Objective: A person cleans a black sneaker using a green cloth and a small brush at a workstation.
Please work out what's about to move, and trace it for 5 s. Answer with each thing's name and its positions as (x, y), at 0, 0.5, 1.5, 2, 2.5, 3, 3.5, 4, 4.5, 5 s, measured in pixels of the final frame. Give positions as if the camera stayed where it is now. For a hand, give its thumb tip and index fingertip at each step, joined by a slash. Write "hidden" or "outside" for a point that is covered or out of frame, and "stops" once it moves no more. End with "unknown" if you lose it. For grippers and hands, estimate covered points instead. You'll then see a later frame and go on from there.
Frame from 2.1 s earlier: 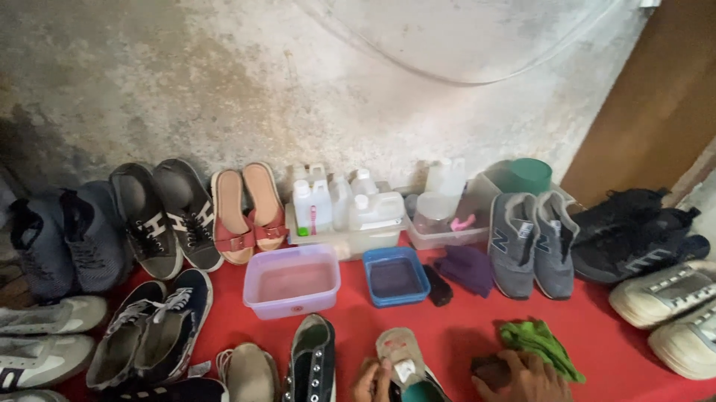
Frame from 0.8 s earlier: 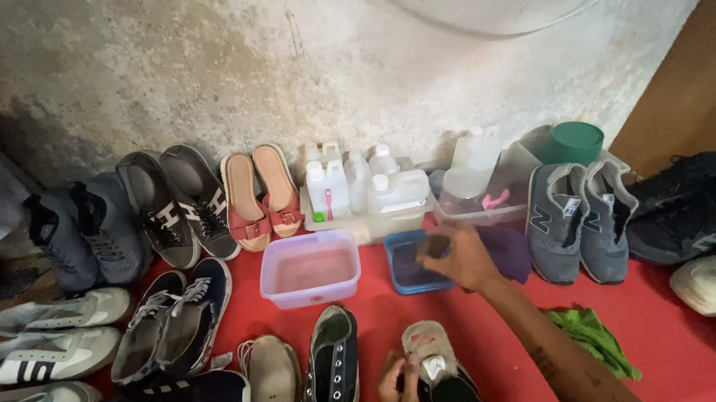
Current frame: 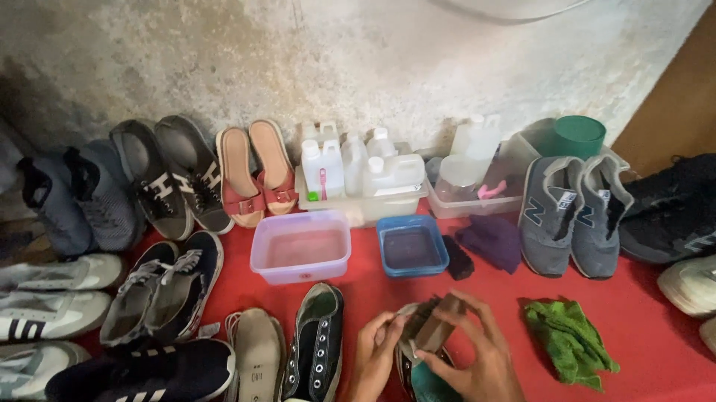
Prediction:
brown wooden brush: (436, 323) (431, 325) (406, 331) (409, 326) (413, 321) (422, 328) (437, 326) (433, 335) (429, 333) (421, 331)
left hand: (402, 320)/(411, 327) (395, 324)/(405, 313) (385, 329)/(401, 312) (367, 322)/(406, 306) (364, 323)/(405, 312) (368, 325)/(405, 313) (387, 335)/(406, 314) (386, 330)/(393, 319) stops
right hand: (421, 354)/(433, 315) (432, 335)/(444, 312) (402, 349)/(423, 313) (403, 346)/(420, 308) (407, 340)/(413, 324) (417, 336)/(428, 322) (414, 359)/(425, 320) (414, 364)/(426, 326) (413, 358)/(421, 349) (415, 341)/(419, 327)

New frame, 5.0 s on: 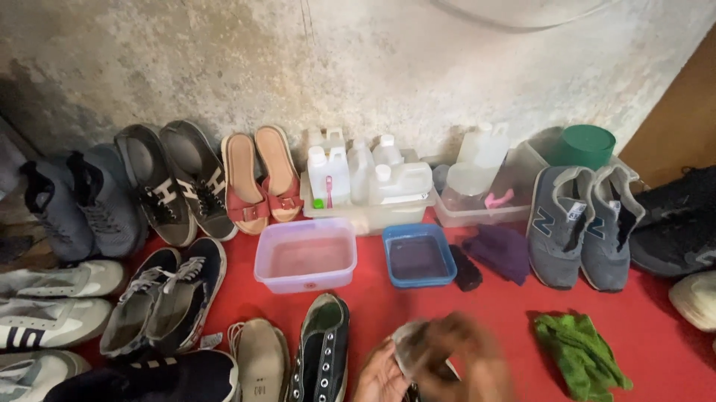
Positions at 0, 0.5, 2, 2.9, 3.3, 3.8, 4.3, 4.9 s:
brown wooden brush: (430, 346) (420, 354) (428, 351) (453, 347) (432, 356) (434, 346) (452, 331) (417, 355)
black sneaker with green insole: (423, 374) (431, 377) (429, 380) (432, 383) (435, 388) stops
left hand: (392, 345)/(399, 334) (392, 348)/(405, 331) (388, 349)/(398, 335) (393, 349)/(412, 333) (391, 350)/(389, 340) (394, 347)/(414, 326) (392, 350)/(400, 340) (390, 351)/(395, 337)
right hand: (424, 357)/(428, 342) (409, 362)/(420, 333) (412, 377)/(417, 341) (443, 366)/(462, 329) (417, 393)/(429, 342) (413, 384)/(424, 344) (427, 358)/(429, 332) (404, 401)/(416, 350)

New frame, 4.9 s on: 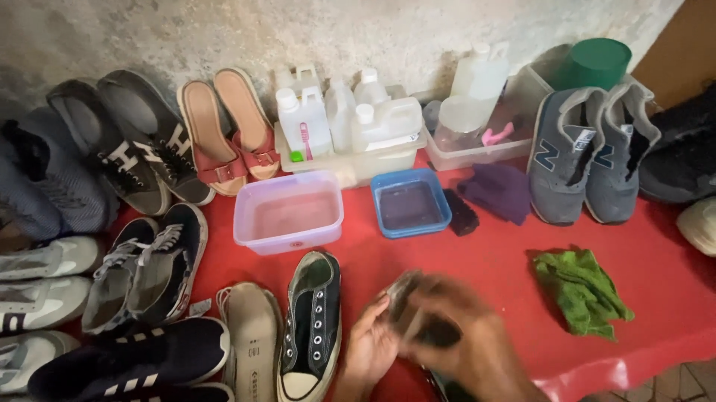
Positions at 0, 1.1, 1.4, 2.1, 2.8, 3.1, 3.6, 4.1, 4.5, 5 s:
brown wooden brush: (412, 309) (408, 305) (422, 293) (419, 309) (407, 332) (443, 313) (443, 307) (438, 303) (416, 308) (450, 282)
left hand: (386, 304)/(390, 291) (365, 298)/(410, 272) (364, 299)/(410, 275) (366, 299)/(400, 288) (370, 303)/(413, 284) (370, 302)/(409, 277) stops
right hand: (400, 355)/(410, 305) (401, 320)/(411, 284) (397, 329)/(411, 290) (406, 347)/(408, 303) (402, 369)/(405, 316) (417, 355)/(421, 306) (419, 348)/(429, 306) (412, 342)/(425, 298) (415, 340)/(420, 293) (432, 311)/(439, 277)

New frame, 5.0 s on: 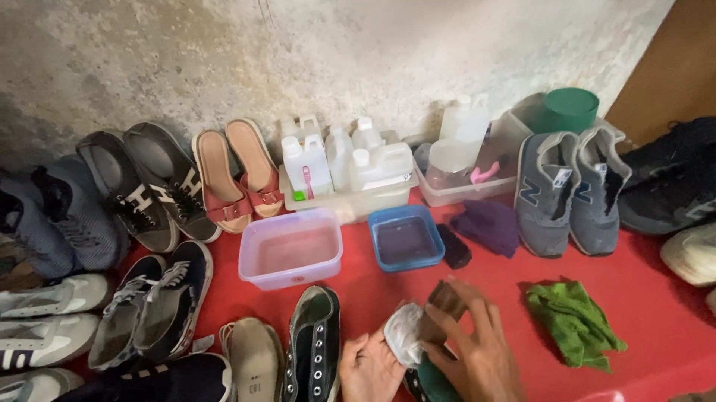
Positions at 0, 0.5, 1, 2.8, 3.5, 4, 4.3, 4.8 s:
brown wooden brush: (441, 312) (421, 329) (412, 334) (438, 313) (438, 310) (439, 319) (435, 325) (431, 341)
right hand: (425, 342)/(429, 307) (402, 371)/(408, 314) (402, 369)/(401, 332) (417, 344)/(428, 301) (412, 346)/(409, 316) (410, 349)/(406, 341) (418, 348)/(433, 308) (429, 352)/(435, 320)

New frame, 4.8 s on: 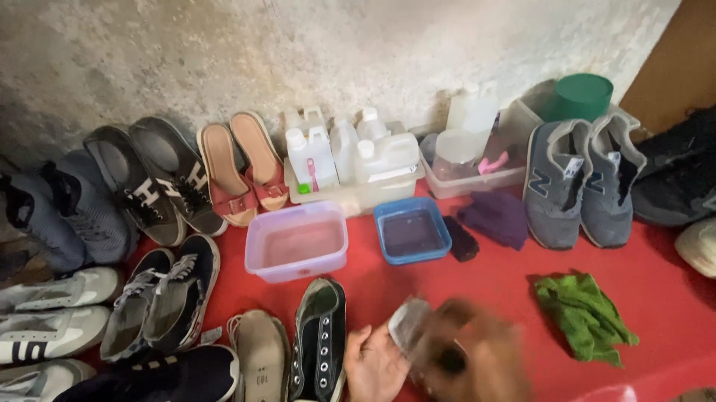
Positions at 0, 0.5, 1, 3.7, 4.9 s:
brown wooden brush: (439, 333) (445, 331) (443, 334) (438, 305) (443, 304)
right hand: (437, 344)/(443, 312) (435, 346)/(446, 308) (436, 346)/(444, 312) (412, 344)/(417, 306) (456, 309)/(453, 301)

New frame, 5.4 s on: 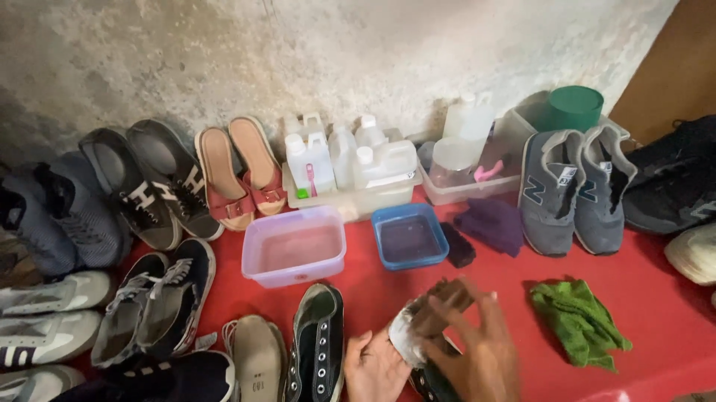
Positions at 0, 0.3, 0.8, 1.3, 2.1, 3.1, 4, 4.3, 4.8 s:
brown wooden brush: (441, 308) (422, 331) (418, 339) (411, 359) (433, 350) (427, 337) (415, 341) (405, 345) (404, 341)
left hand: (367, 334)/(410, 312) (366, 334)/(409, 311) (366, 333)/(410, 308) (367, 335)/(408, 310) (366, 331)/(408, 307) (371, 332)/(404, 315) (365, 335)/(409, 313) (364, 334)/(402, 324) (364, 332)/(396, 324)
right hand: (442, 330)/(433, 310) (486, 291)/(453, 291) (423, 333)/(416, 324) (423, 360)/(412, 334) (421, 394)/(423, 345) (417, 354)/(415, 339) (425, 347)/(424, 320) (409, 339)/(415, 313) (409, 347)/(415, 315)

